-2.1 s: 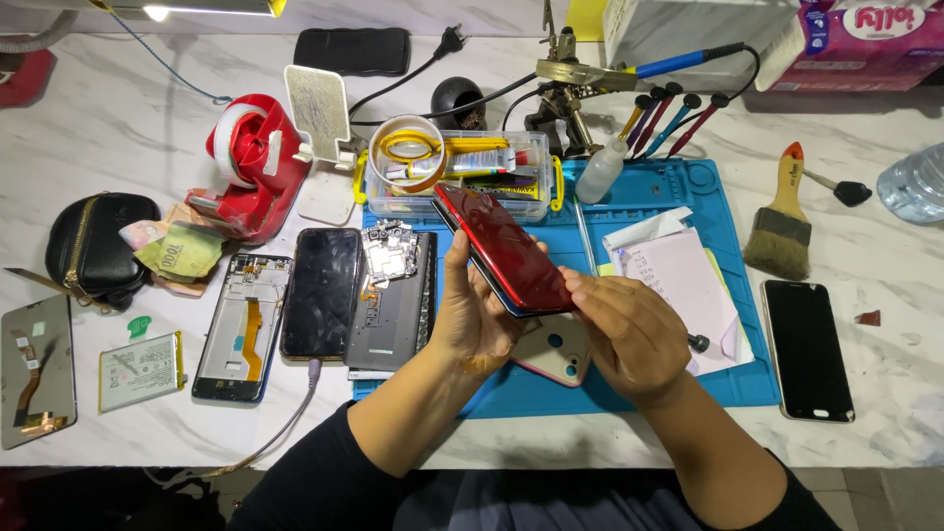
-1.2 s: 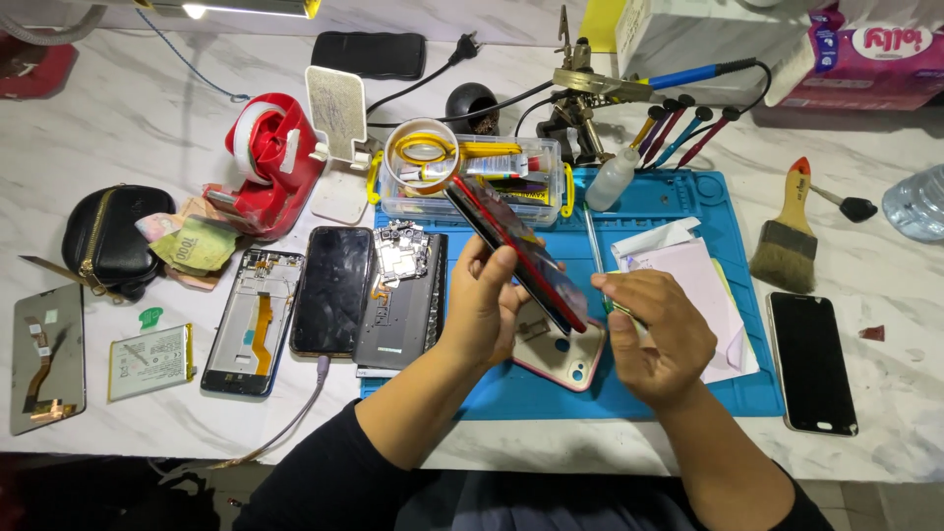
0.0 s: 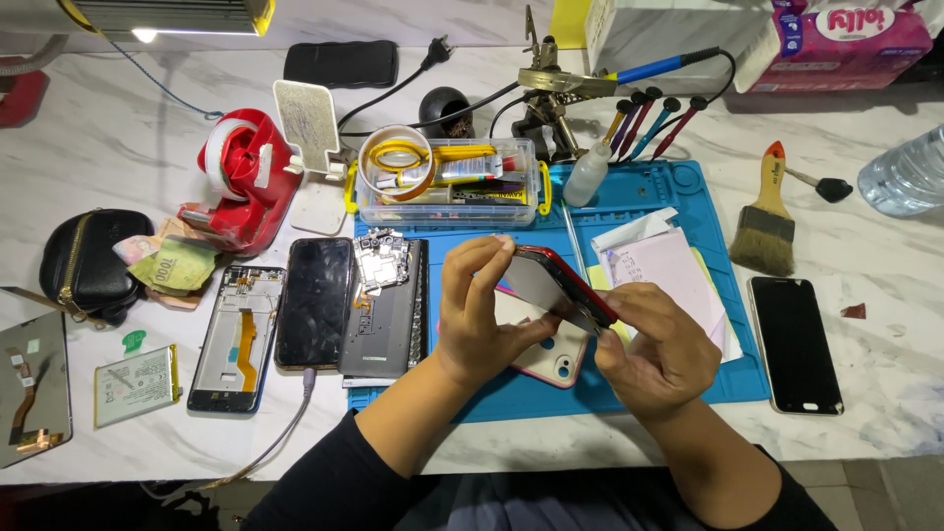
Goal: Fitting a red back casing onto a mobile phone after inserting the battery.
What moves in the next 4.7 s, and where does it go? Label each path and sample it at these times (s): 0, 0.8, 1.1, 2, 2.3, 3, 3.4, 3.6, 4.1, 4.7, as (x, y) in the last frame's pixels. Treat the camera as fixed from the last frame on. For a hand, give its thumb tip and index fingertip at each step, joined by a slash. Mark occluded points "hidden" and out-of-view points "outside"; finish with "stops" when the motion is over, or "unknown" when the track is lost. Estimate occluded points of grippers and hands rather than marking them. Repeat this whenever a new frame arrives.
red-backed phone with black printed screen film: (561, 286) (557, 278) (551, 284) (556, 287) (557, 289) (529, 269) (526, 267) (532, 271) (547, 279) (547, 286)
left hand: (562, 300)/(514, 246) (556, 289)/(509, 238) (558, 310)/(550, 258) (563, 319)/(556, 262) (566, 321)/(558, 262) (545, 284)/(526, 234) (538, 274)/(524, 232) (544, 280)/(530, 236) (549, 309)/(553, 253) (550, 282)/(565, 271)
right hand: (596, 324)/(608, 306) (605, 309)/(611, 297) (622, 302)/(622, 290) (624, 294)/(621, 280) (627, 296)/(624, 281) (600, 287)/(589, 264) (599, 290)/(588, 262) (602, 288)/(595, 268) (618, 278)/(622, 262) (627, 290)/(624, 286)

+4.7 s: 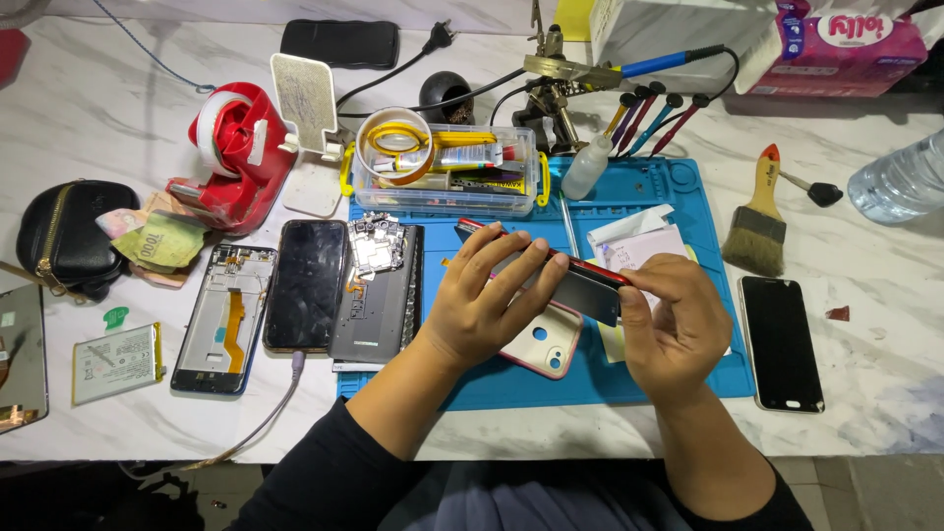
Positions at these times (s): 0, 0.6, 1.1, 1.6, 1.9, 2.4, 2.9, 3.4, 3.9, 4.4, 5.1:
red-backed phone with black printed screen film: (549, 274) (547, 269) (553, 271) (555, 256) (554, 256) (552, 254) (558, 259) (550, 257) (520, 245) (519, 246) (500, 243)
left hand: (552, 271)/(569, 260) (554, 303)/(549, 246) (560, 301)/(556, 246) (552, 275)/(524, 216) (555, 273)/(527, 217) (552, 272)/(518, 213) (567, 291)/(525, 220) (572, 294)/(513, 214) (546, 274)/(495, 220) (545, 282)/(488, 222) (511, 239)/(479, 215)
right hand: (630, 281)/(627, 277) (627, 280)/(627, 268) (621, 281)/(622, 279) (635, 277)/(624, 263) (612, 283)/(618, 271) (605, 282)/(618, 264) (600, 285)/(615, 277) (594, 273)/(605, 263) (544, 290)/(558, 276) (545, 286)/(552, 284) (543, 294)/(544, 281)

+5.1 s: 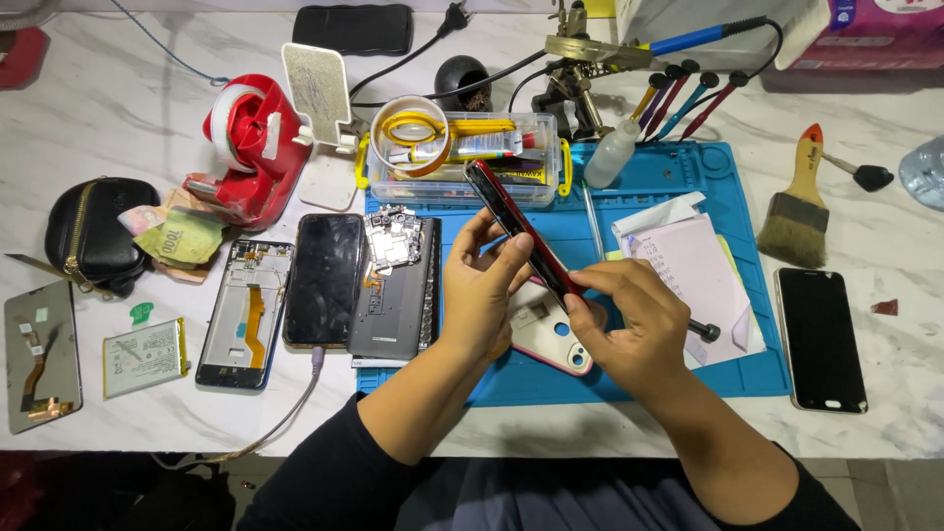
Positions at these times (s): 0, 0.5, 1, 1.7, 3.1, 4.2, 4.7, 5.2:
red-backed phone with black printed screen film: (524, 236) (522, 240) (524, 238) (529, 245) (514, 240) (504, 237) stops
left hand: (535, 233)/(501, 206) (540, 243)/(496, 207) (547, 252)/(499, 200) (538, 249)/(524, 223) (512, 230)/(512, 218) (469, 212)/(514, 221) (471, 218)/(524, 225) (465, 214)/(527, 212)
right hand: (569, 290)/(571, 277) (572, 291)/(570, 290) (568, 295)/(573, 294) (566, 309)/(572, 300) (565, 307)/(572, 294) (568, 293)/(578, 280) (570, 298)/(573, 293) (570, 299)/(579, 288)

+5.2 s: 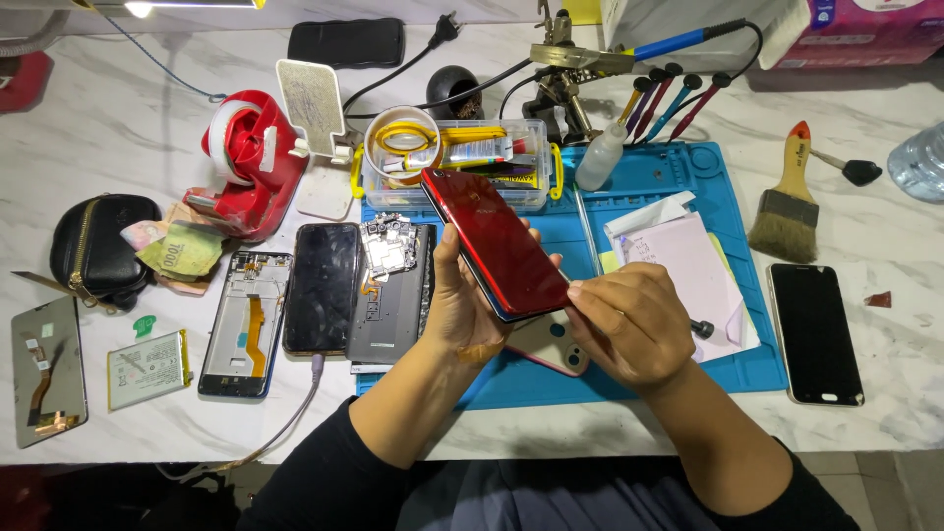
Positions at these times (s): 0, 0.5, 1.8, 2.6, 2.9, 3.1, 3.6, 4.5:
red-backed phone with black printed screen film: (496, 243) (491, 236) (533, 225) (540, 242) (538, 255) (551, 262) (547, 262) (536, 268)
left hand: (455, 221)/(517, 217) (458, 224)/(508, 214) (537, 267)/(485, 195) (570, 259)/(510, 208) (528, 238)/(512, 222) (517, 266)/(517, 244) (518, 292)/(515, 251) (513, 281)/(513, 276)
right hand: (560, 301)/(567, 291) (556, 298)/(555, 289) (528, 315)/(548, 237) (549, 288)/(564, 241) (565, 284)/(569, 231) (545, 290)/(575, 230) (535, 330)/(567, 230) (529, 349)/(562, 236)

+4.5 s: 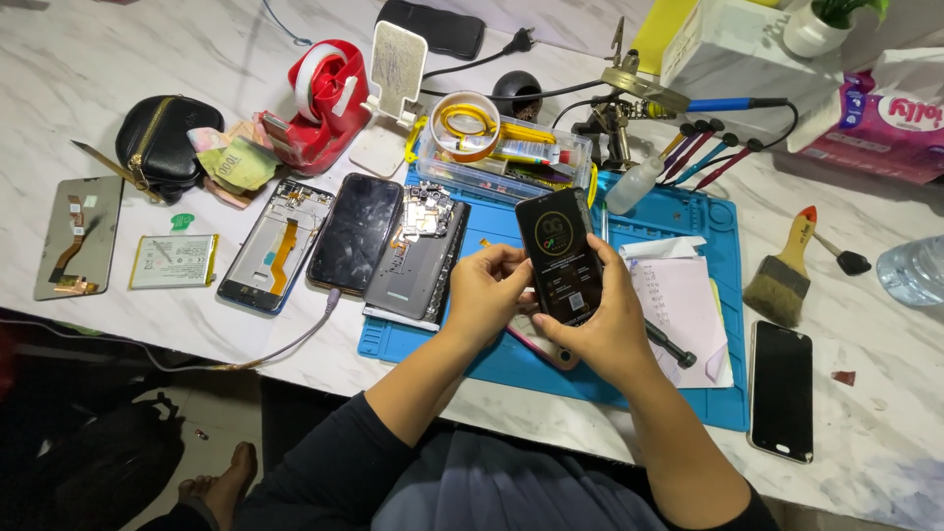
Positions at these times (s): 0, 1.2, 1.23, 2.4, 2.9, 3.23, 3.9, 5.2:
red-backed phone with black printed screen film: (561, 257) (573, 254) (572, 254) (581, 247) (592, 243) (593, 240) (501, 262) (167, 321)
left hand: (537, 264)/(537, 261) (548, 271)/(551, 261) (547, 273)/(550, 264) (561, 306)/(562, 307) (570, 322)/(571, 292) (570, 324)/(569, 297) (469, 281)/(476, 262) (113, 344)/(160, 339)
right hand: (537, 324)/(592, 233) (544, 315)/(598, 230) (544, 316)/(597, 230) (552, 302)/(608, 227) (563, 297)/(622, 227) (560, 299)/(623, 224) (487, 333)/(528, 227) (535, 280)/(557, 209)

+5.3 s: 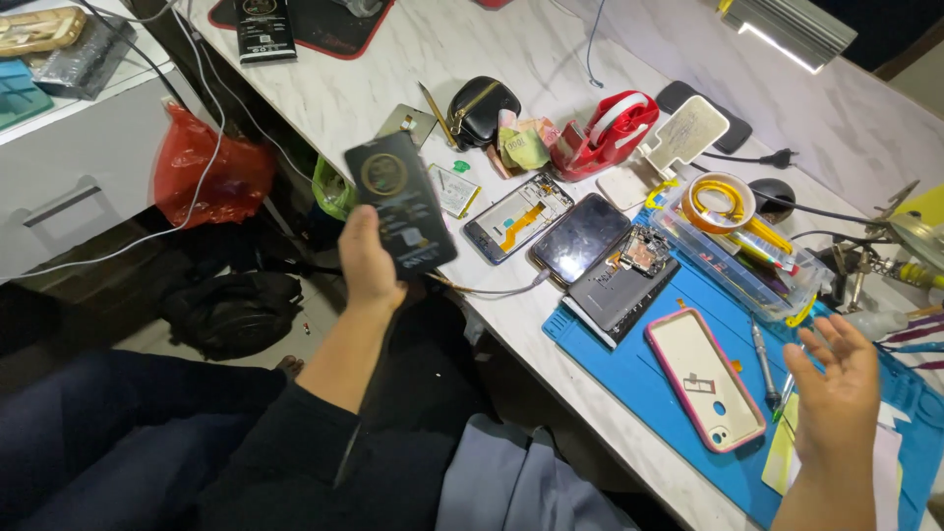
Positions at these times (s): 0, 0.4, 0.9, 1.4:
red-backed phone with black printed screen film: (400, 205) (223, 194) (173, 207) (169, 202)
left hand: (370, 209)/(383, 217) (189, 212)/(212, 209) (153, 221)/(167, 210) (139, 229)/(140, 225)
right hand: (791, 348)/(833, 318) (782, 351)/(820, 325) (766, 349)/(803, 324) (764, 348)/(796, 325)

